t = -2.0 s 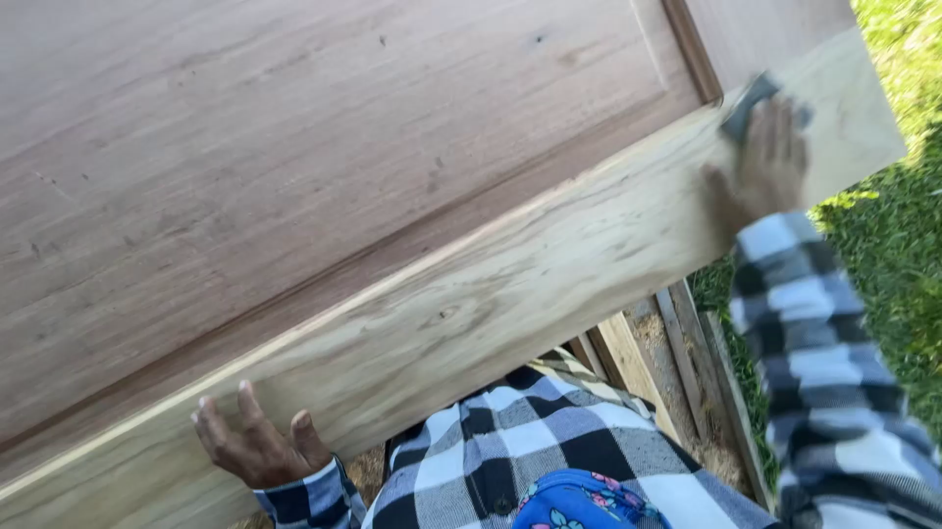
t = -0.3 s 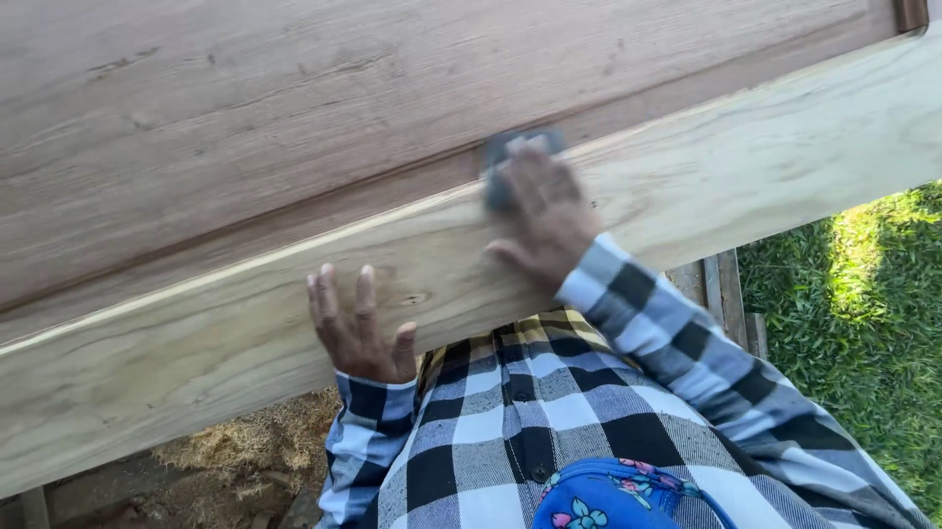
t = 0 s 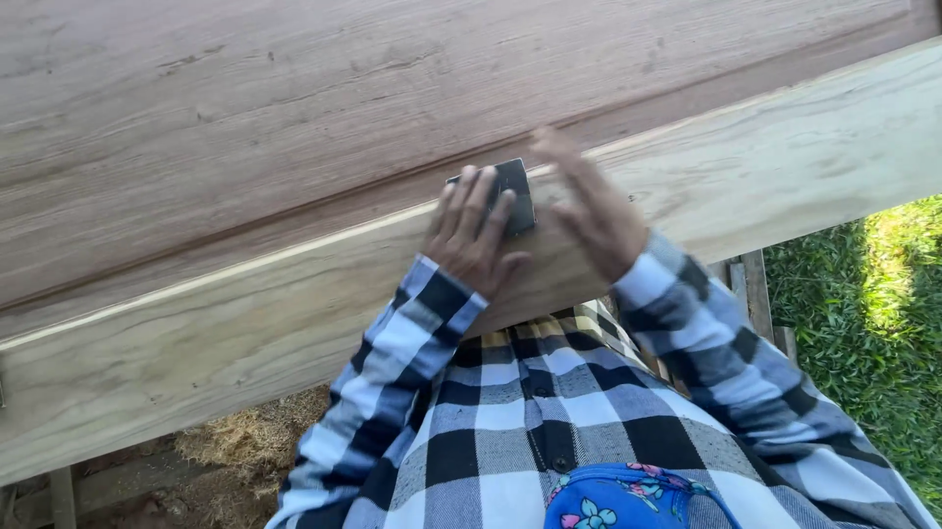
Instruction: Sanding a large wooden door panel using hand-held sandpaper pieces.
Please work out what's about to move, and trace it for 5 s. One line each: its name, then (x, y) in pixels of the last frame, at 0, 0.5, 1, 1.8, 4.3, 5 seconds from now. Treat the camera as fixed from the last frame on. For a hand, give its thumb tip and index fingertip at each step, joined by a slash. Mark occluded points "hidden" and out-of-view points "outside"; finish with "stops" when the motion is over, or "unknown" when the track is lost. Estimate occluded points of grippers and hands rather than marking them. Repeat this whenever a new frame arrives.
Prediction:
blue-gray sandpaper piece: (493, 198) (461, 178) (489, 164) (548, 138) outside (714, 46)
left hand: (528, 255)/(503, 190) (460, 194)/(461, 173) (482, 167)/(489, 151) (546, 138)/(540, 132) outside (710, 59)/(708, 63)
right hand: (556, 205)/(549, 141) (937, 0)/outside unknown

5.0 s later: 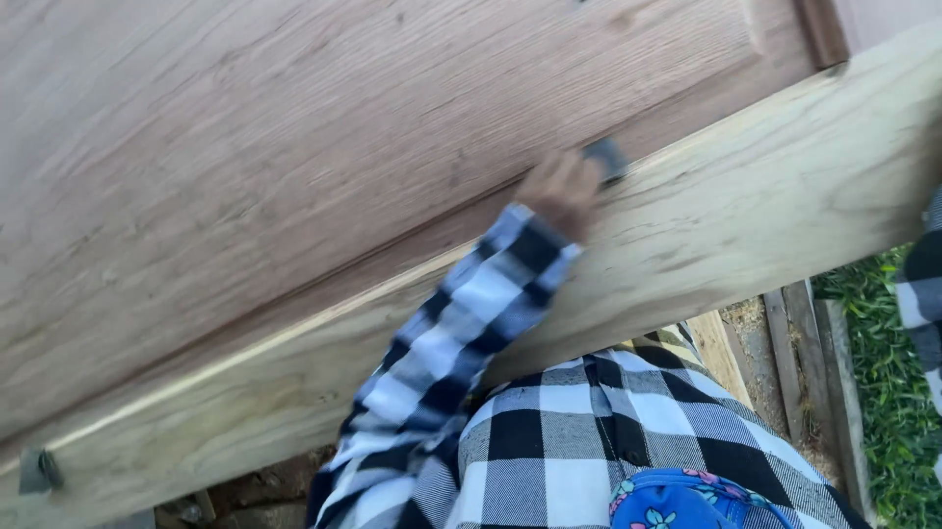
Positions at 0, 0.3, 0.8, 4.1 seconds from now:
blue-gray sandpaper piece: (596, 165) (368, 265) (369, 251) (275, 312)
left hand: (591, 178)/(590, 182) (355, 274)/(363, 272) (360, 260)/(369, 262) (274, 317)/(274, 305)
right hand: (872, 231)/(891, 205) (790, 214)/(803, 188) (657, 220)/(657, 193) unknown

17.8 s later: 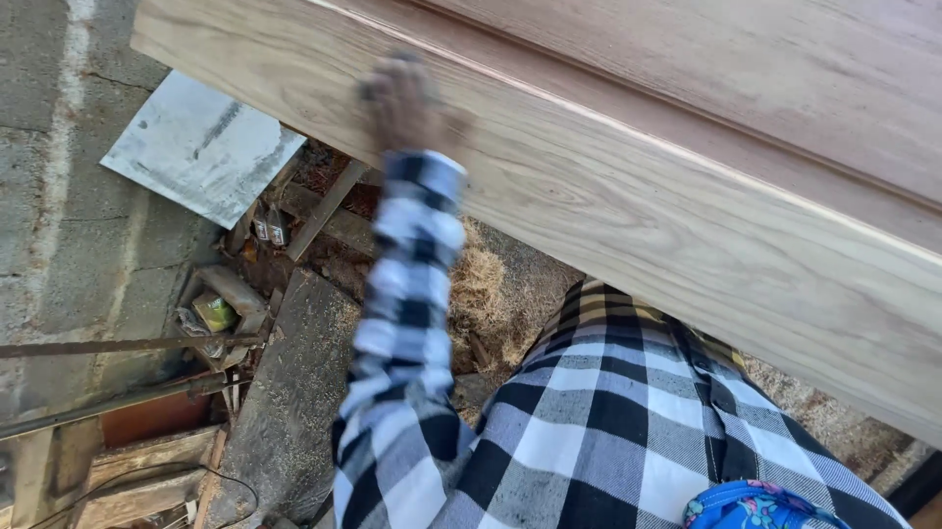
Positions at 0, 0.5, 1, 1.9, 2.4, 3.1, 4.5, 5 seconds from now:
blue-gray sandpaper piece: (395, 79) (426, 149) (929, 337) outside outside outside outside outside
dark green-gray folded sandpaper: hidden hidden outside outside (758, 104) (794, 118) (719, 124) (738, 129)
left hand: (469, 112)/(414, 67) (498, 186)/(453, 131) (900, 450)/outside outside (757, 113)/(754, 89) (794, 129)/(784, 107) (707, 146)/(711, 115) (725, 159)/(729, 125)

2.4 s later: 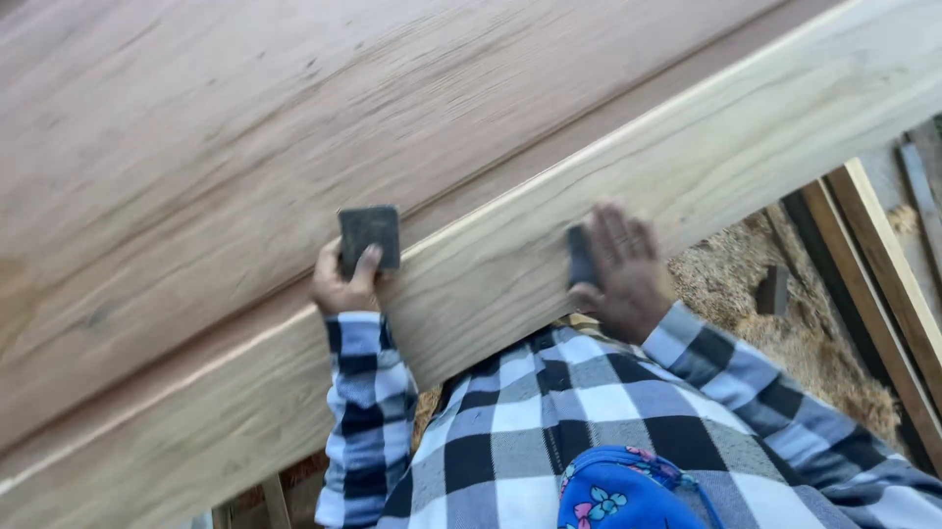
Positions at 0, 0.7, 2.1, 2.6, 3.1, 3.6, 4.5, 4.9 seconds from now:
blue-gray sandpaper piece: (596, 256) (671, 139) outside outside (790, 136) (875, 162) outside (733, 155)
dark green-gray folded sandpaper: (369, 240) (391, 232) (375, 257) (383, 253) (388, 256) (381, 247) (394, 263) (392, 255)
left hand: (374, 246)/(359, 235) (396, 239)/(380, 232) (383, 275)/(360, 264) (399, 273)/(373, 262) (398, 264)/(373, 256) (394, 268)/(369, 255) (403, 269)/(381, 261) (402, 263)/(377, 259)
right hand: (570, 290)/(590, 217) (628, 155)/(651, 107) outside (897, 29)/outside (726, 227)/(728, 136) (862, 157)/(872, 107) outside (677, 233)/(672, 148)

